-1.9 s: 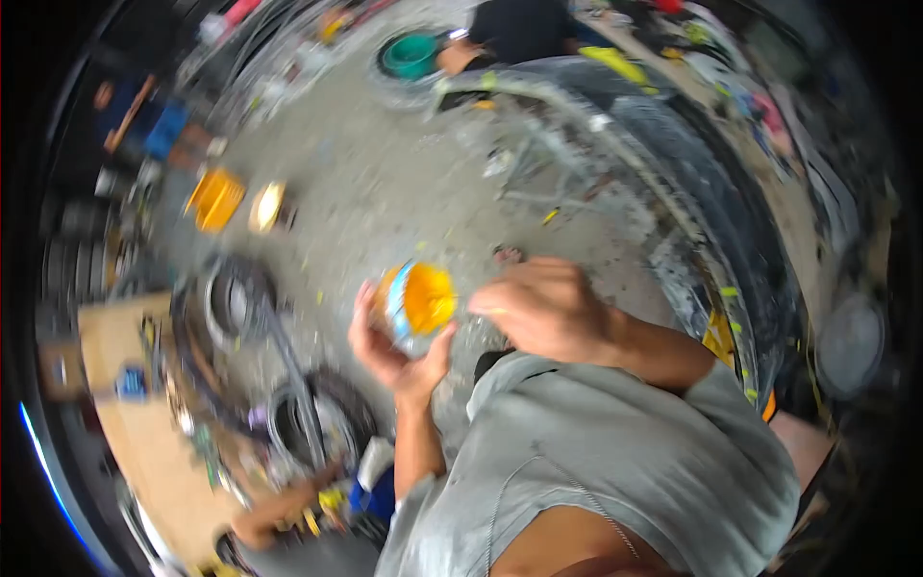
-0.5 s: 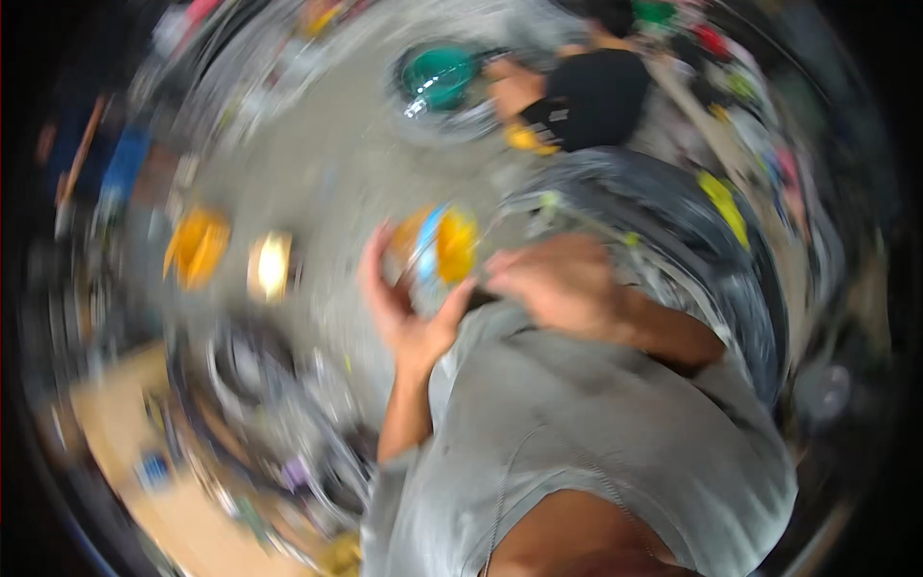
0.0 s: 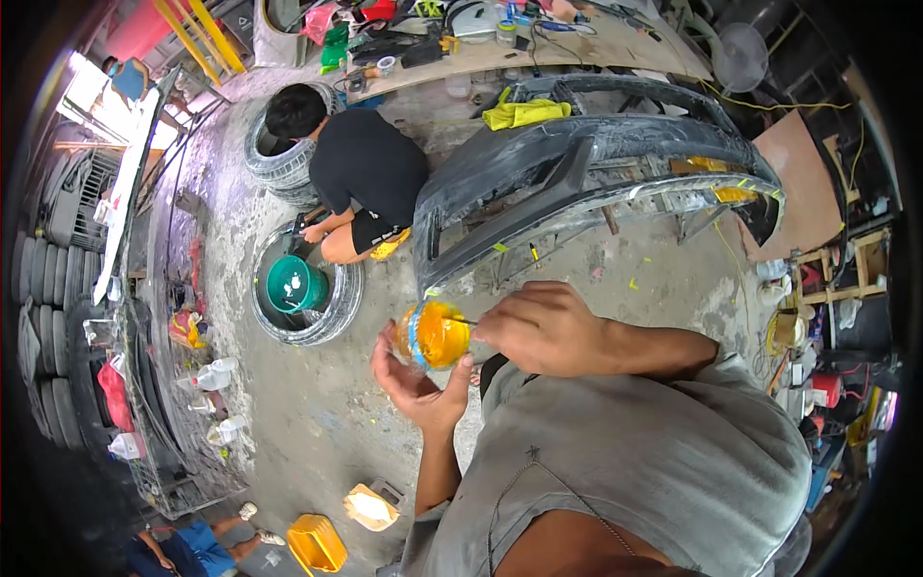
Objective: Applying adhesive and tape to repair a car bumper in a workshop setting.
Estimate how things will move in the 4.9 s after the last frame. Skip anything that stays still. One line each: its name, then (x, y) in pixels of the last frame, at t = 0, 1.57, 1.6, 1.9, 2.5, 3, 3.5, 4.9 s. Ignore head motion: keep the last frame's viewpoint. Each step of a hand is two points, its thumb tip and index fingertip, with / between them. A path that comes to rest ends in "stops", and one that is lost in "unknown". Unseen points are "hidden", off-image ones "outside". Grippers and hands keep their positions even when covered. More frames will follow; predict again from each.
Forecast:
clear plastic cup of yellow adhesive: (431, 335) (824, 229) (827, 226) (827, 206) (820, 216) (829, 212) (806, 165) (781, 90)
metal blade with green taped handle: (469, 322) (843, 253) (844, 249) (842, 229) (834, 224) (841, 209) (819, 162) (777, 64)
left hand: (465, 353)/(377, 333) (820, 255)/(819, 200) (824, 253)/(825, 200) (827, 228)/(825, 185) (822, 230)/(817, 200) (833, 223)/(822, 199) (812, 173)/(798, 160) (771, 82)/(792, 99)
right hand: (499, 336)/(488, 330) (840, 260)/(850, 257) (842, 256)/(851, 253) (840, 232)/(845, 225) (834, 227)/(837, 221) (838, 211)/(838, 201) (818, 166)/(819, 159) (778, 66)/(774, 58)

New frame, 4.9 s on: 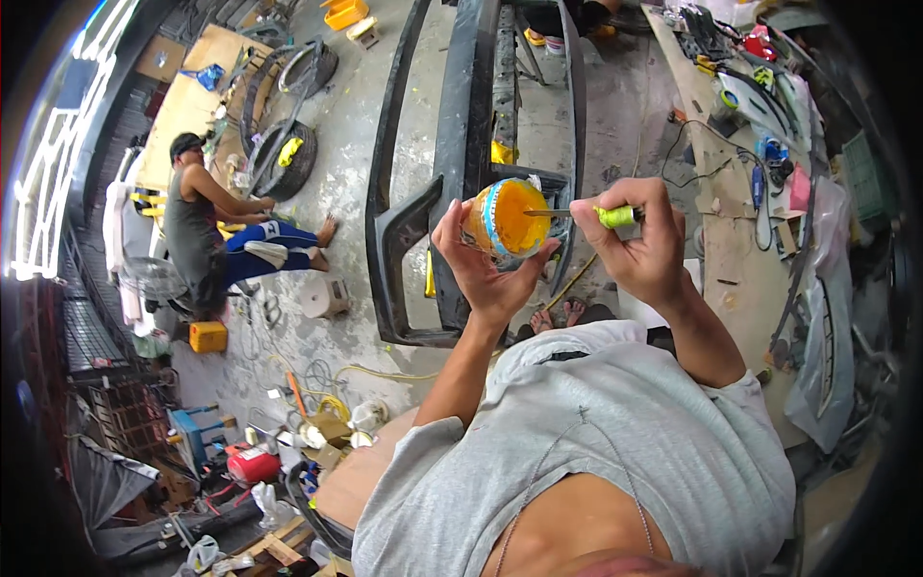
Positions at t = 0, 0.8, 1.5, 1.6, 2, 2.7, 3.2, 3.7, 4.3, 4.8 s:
clear plastic cup of yellow adhesive: (506, 219) (506, 133) (602, 136) (624, 138) (655, 100) (678, 13) (620, 8) (596, 198) (485, 387) (404, 477)
metal blade with green taped handle: (584, 215) (550, 106) (590, 103) (603, 101) (643, 62) outside outside (588, 226) (475, 421) (400, 508)
roll of neon green tape: (727, 100) (727, 100) (727, 100) (727, 100) (727, 100) (727, 100) (719, 103) hidden hidden (628, 162)
left hand: (556, 247)/(454, 203) (551, 146)/(461, 129) (622, 142)/(568, 103) (640, 150)/(597, 109) (652, 82)/(627, 77) outside outside (594, 209)/(553, 226) (472, 407)/(449, 422) (393, 503)/(389, 505)
right hand: (574, 217)/(600, 199) (549, 111)/(556, 90) (595, 99)/(575, 73) (608, 98)/(585, 71) (657, 47)/(630, 35) (701, 51)/(700, 47) (720, 110)/(721, 107) (677, 131)/(681, 134) (668, 132)/(670, 133) (625, 165)/(614, 166)

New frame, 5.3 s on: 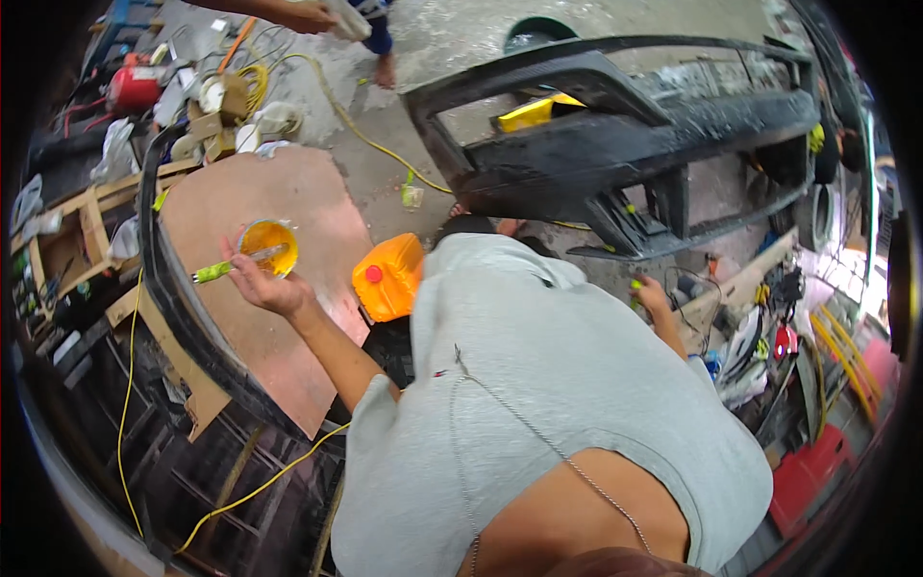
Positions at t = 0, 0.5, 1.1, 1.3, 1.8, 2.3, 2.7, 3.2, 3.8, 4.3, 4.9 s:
clear plastic cup of yellow adhesive: (268, 250) (294, 99) outside outside outside hidden hidden hidden hidden hidden hidden
metal blade with green taped handle: (231, 267) (260, 90) outside outside hidden hidden hidden hidden hidden hidden hidden
roll of neon green tape: (636, 286) (555, 303) (432, 254) hidden hidden hidden (721, 27) outside outside hidden hidden
left hand: (232, 260)/(225, 237) (266, 81)/(268, 66) outside outside unknown
right hand: (633, 294)/(633, 276) (549, 304)/(549, 293) (424, 257)/(439, 239) (427, 188)/(430, 183) outside (665, 28)/(660, 35) (722, 18)/(716, 23) outside outside unknown

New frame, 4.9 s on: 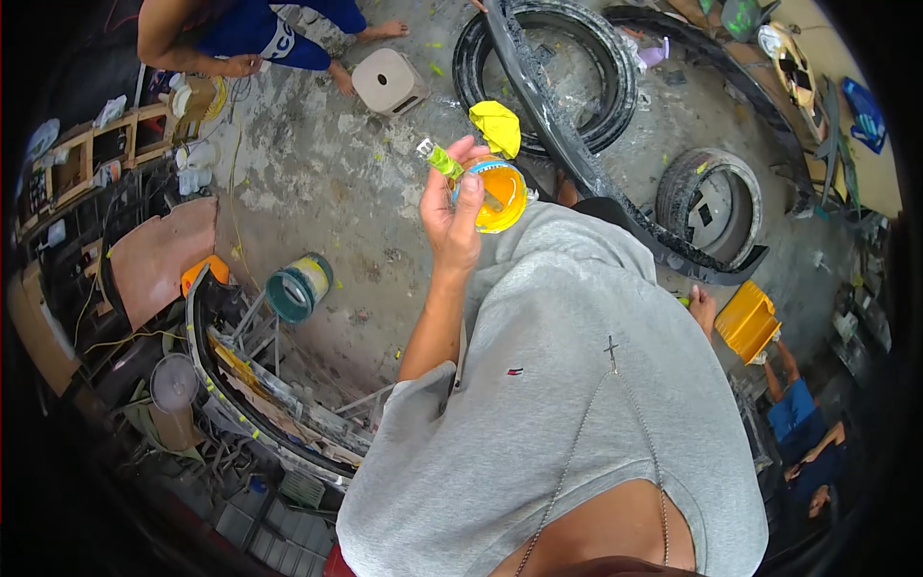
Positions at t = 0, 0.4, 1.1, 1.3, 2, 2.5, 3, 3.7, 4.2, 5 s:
clear plastic cup of yellow adhesive: (492, 196) (506, 187) (626, 293) (652, 345) (744, 396) (774, 398) (744, 424) (743, 417) (730, 369) (666, 272)
metal blade with green taped handle: (456, 173) (490, 141) (663, 311) (680, 367) (765, 412) (789, 410) (757, 436) (764, 425) (752, 376) (679, 273)
roll of neon green tape: (685, 301) (616, 341) (506, 391) (502, 415) (528, 445) hidden hidden hidden hidden (702, 316)
left hand: (475, 176)/(469, 141) (500, 161)/(504, 137) (650, 280)/(658, 255) (676, 339)/(678, 318) (758, 397)/(758, 386) (789, 395)/(788, 381) (756, 427)/(754, 409) (757, 416)/(752, 402) (740, 366)/(738, 357) (669, 265)/(670, 261)
right hand: (694, 287)/(693, 299) (635, 391)/(636, 397) (518, 386)/(510, 385) (516, 415)/(515, 412) (537, 442)/(534, 441) (589, 434)/(586, 437) (720, 466)/(716, 466) (685, 450)/(684, 449) (694, 463)/(691, 463) (700, 321)/(698, 318)

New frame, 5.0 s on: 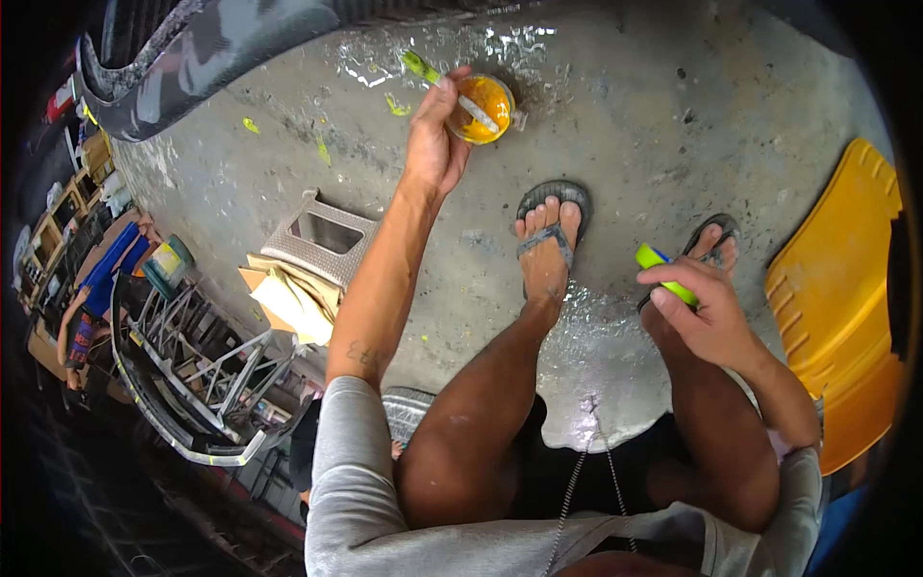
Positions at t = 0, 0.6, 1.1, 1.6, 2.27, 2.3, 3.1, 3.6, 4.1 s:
clear plastic cup of yellow adhesive: (480, 110) (490, 90) (473, 85) (494, 108) (490, 110) (488, 110) (499, 107) stops
metal blade with green taped handle: (447, 89) (451, 65) (440, 71) (467, 73) (484, 79) (482, 79) (490, 69) stops
roll of neon green tape: (666, 276) (729, 224) (727, 225) (726, 224) (727, 226) (727, 225) (728, 219) (775, 184) (742, 194)
left hand: (439, 82)/(468, 70) (461, 60)/(478, 50) (449, 61)/(467, 52) (495, 83)/(507, 78) (499, 85)/(507, 66) (499, 83)/(507, 64) (431, 98)/(432, 67) (344, 81)/(348, 108) (520, 190)/(519, 182)
right hand: (656, 300)/(644, 284) (719, 241)/(708, 222) (717, 240)/(706, 224) (718, 239)/(707, 224) (717, 238)/(705, 224) (718, 238)/(706, 224) (714, 229)/(708, 195) (736, 224)/(726, 178) (753, 226)/(748, 163)

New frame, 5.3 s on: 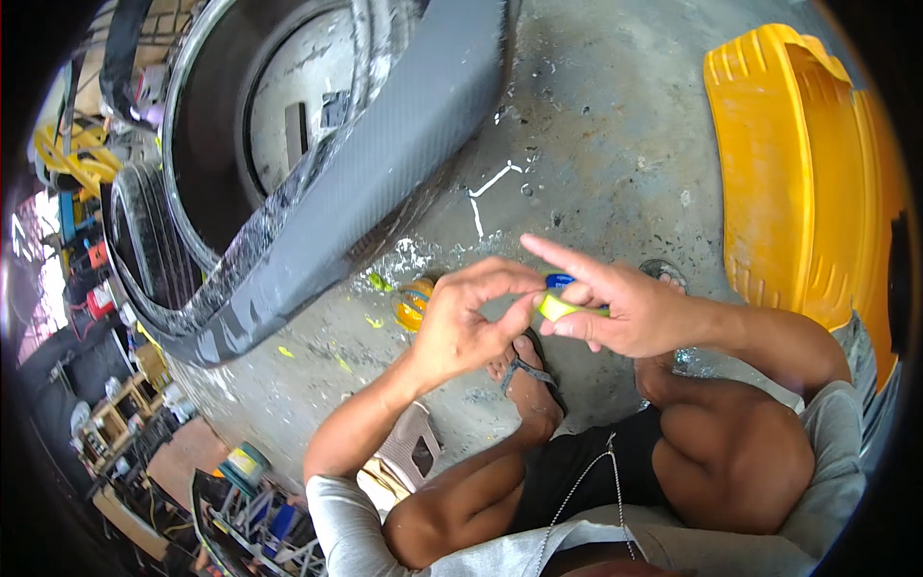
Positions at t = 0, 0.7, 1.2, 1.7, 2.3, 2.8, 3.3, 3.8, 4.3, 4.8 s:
roll of neon green tape: (570, 297) (574, 330) (582, 354) (574, 367) (533, 337) (442, 405) (441, 421) stops
left hand: (533, 304)/(541, 288) (526, 335)/(543, 323) (535, 351)/(536, 335) (525, 363)/(522, 340) (512, 356)/(510, 312) (429, 418)/(415, 397) (429, 432)/(417, 410) stops
right hand: (561, 328)/(531, 231) (566, 313)/(525, 257) (571, 321)/(522, 280) (560, 325)/(508, 281) (567, 231)/(525, 157) (586, 41)/(514, 9) (569, 12)/(519, 4) (572, 26)/(502, 12) outside (587, 67)/(511, 43)

